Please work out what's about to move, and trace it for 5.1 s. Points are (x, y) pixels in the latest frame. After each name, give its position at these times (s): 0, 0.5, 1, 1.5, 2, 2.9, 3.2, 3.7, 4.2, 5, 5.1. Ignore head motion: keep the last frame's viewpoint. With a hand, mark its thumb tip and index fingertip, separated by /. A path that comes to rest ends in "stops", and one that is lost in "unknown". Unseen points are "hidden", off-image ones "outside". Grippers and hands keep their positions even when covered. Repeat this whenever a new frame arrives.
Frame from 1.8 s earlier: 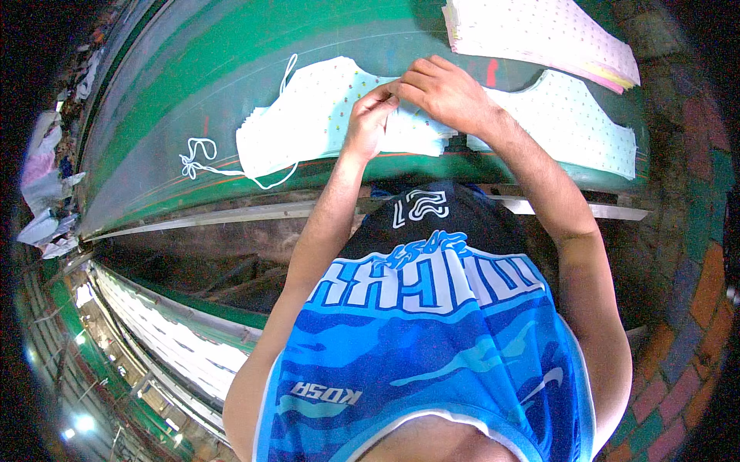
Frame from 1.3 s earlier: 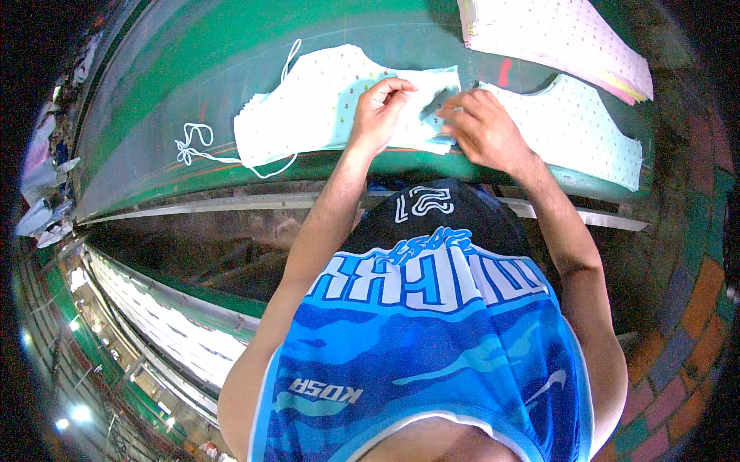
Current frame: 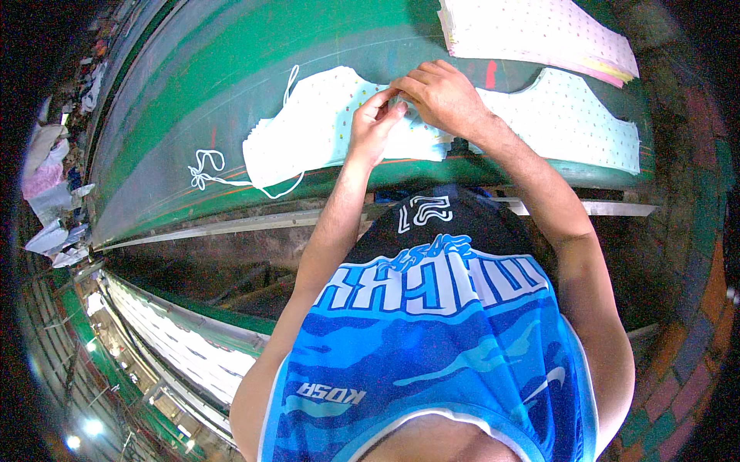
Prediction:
right hand: (409, 97)/(399, 85) (448, 142)/(443, 131) (451, 127)/(443, 119) (417, 99)/(406, 90) (434, 118)/(424, 105) (436, 120)/(423, 105) (426, 109)/(415, 96) (426, 113)/(418, 103) (437, 129)/(429, 121) (457, 138)/(445, 127) (451, 134)/(438, 121)

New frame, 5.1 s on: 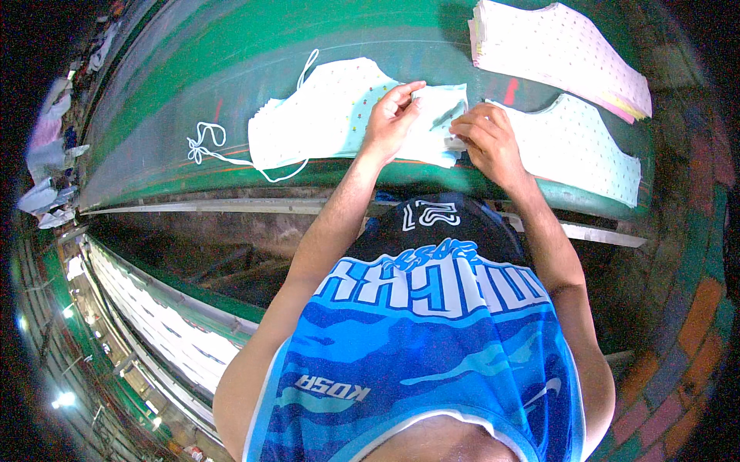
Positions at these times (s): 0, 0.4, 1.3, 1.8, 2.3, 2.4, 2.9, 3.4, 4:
light blue printed fabric bundle: (345, 113) (348, 113) (308, 119) (262, 53) (400, 163) (403, 163) (407, 145) (502, 97) (520, 13)
left hand: (424, 103)/(422, 84) (425, 104)/(419, 80) (448, 196)/(454, 164) (219, 144)/(244, 112) (245, 146)/(253, 138) (252, 139)/(253, 132) (272, 138)/(279, 131) (346, 67)/(352, 37) (347, 2)/outside
right hand: (465, 142)/(456, 129) (436, 96)/(435, 82) (382, 87)/(381, 78) (282, 0)/outside (489, 203)/(483, 181) (490, 199)/(487, 175) (548, 239)/(548, 216) (618, 163)/(625, 140) (658, 122)/(665, 83)

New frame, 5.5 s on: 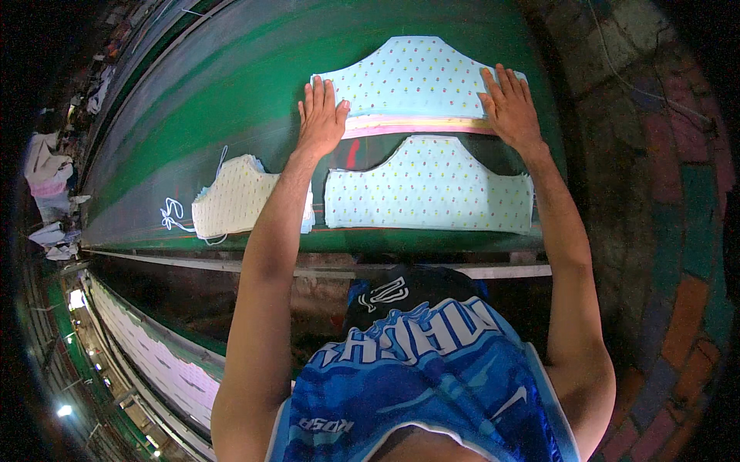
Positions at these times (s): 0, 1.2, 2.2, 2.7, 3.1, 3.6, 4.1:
light blue printed fabric bundle: (416, 81) (412, 114) (412, 114) hidden hidden hidden hidden
mint printed fabric stack: (430, 188) (422, 212) (421, 60) (426, 80) (433, 81) (415, 89) (418, 95)
left hand: (344, 103)/(325, 82) (350, 196)/(336, 193) (296, 64)/(294, 49) (318, 99)/(321, 83) (307, 109)/(305, 88) (358, 79)/(344, 62) (356, 92)/(326, 75)
right hand: (483, 96)/(487, 71) (504, 199)/(522, 190) (546, 69)/(540, 51) (517, 100)/(512, 84) (515, 107)/(517, 83) (488, 79)/(491, 63) (484, 96)/(489, 72)

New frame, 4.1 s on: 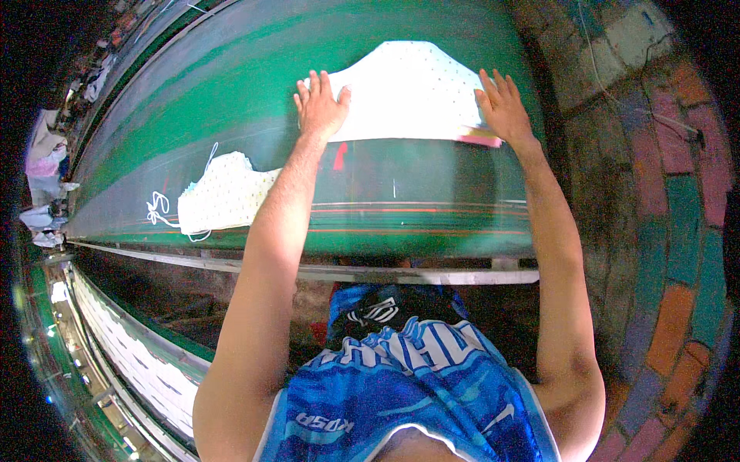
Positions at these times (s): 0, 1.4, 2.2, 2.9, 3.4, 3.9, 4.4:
mint printed fabric stack: (407, 90) (245, 154) stops
cream printed fabric stack: (231, 193) (228, 210) (251, 204) (256, 202) (250, 207) (234, 214) (231, 212)
left hand: (347, 89)/(319, 73) (206, 228)/(203, 224) (211, 210)/(208, 210) (200, 195)/(192, 192) (287, 237)/(287, 229) (265, 235)/(264, 232) (261, 233)/(261, 234)
right hand: (475, 95)/(480, 72) (303, 203)/(307, 192) (315, 202)/(336, 185) (333, 211)/(344, 210) (327, 234)/(333, 229) (273, 242)/(276, 236) (271, 245)/(273, 240)

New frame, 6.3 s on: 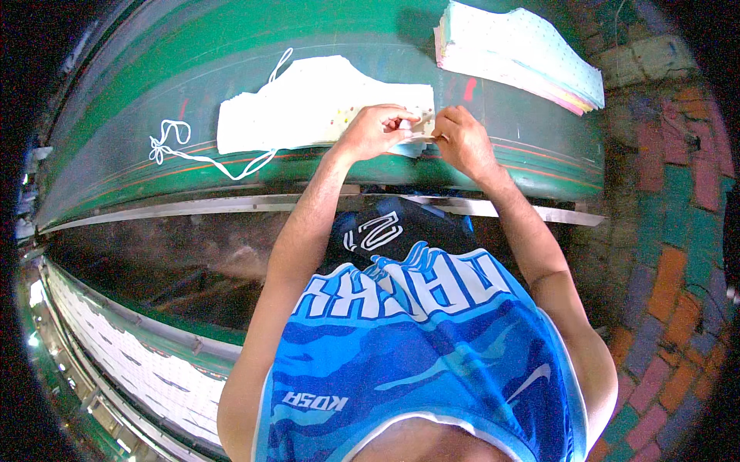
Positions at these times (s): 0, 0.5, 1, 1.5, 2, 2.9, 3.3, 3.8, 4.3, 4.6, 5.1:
left hand: (407, 131)/(417, 121) (401, 125)/(414, 115) (406, 119)/(408, 102) (403, 134)/(415, 117) (414, 132)/(415, 113) (408, 131)/(422, 116) (411, 133)/(418, 108) (406, 123)/(415, 113) (404, 124)/(414, 110) (402, 125)/(415, 114) (410, 138)/(418, 108)
right hand: (442, 138)/(434, 131) (437, 134)/(434, 128) (421, 113)/(419, 104) (440, 144)/(437, 138) (424, 116)/(418, 106) (445, 142)/(440, 137) (435, 125)/(426, 116) (441, 135)/(436, 122) (445, 144)/(443, 139) (445, 143)/(444, 138) (430, 122)/(425, 116)

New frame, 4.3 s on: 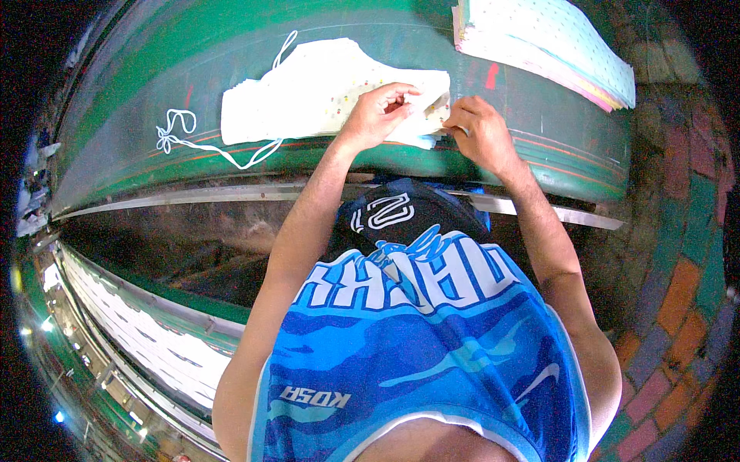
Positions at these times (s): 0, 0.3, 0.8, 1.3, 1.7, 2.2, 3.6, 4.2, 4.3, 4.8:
left hand: (410, 108)/(421, 93) (408, 109)/(422, 97) (417, 122)/(425, 91) (411, 100)/(417, 89) (405, 103)/(422, 102) (412, 108)/(425, 100) (414, 98)/(412, 97) (411, 104)/(417, 100) (410, 103)/(420, 97) (418, 111)/(407, 69)
right hand: (454, 128)/(451, 124) (454, 128)/(453, 122) (437, 105)/(431, 99) (430, 94)/(428, 85) (441, 131)/(436, 120) (461, 139)/(448, 127) (432, 113)/(430, 100) (455, 130)/(446, 123) (457, 132)/(449, 126) (420, 99)/(418, 88)

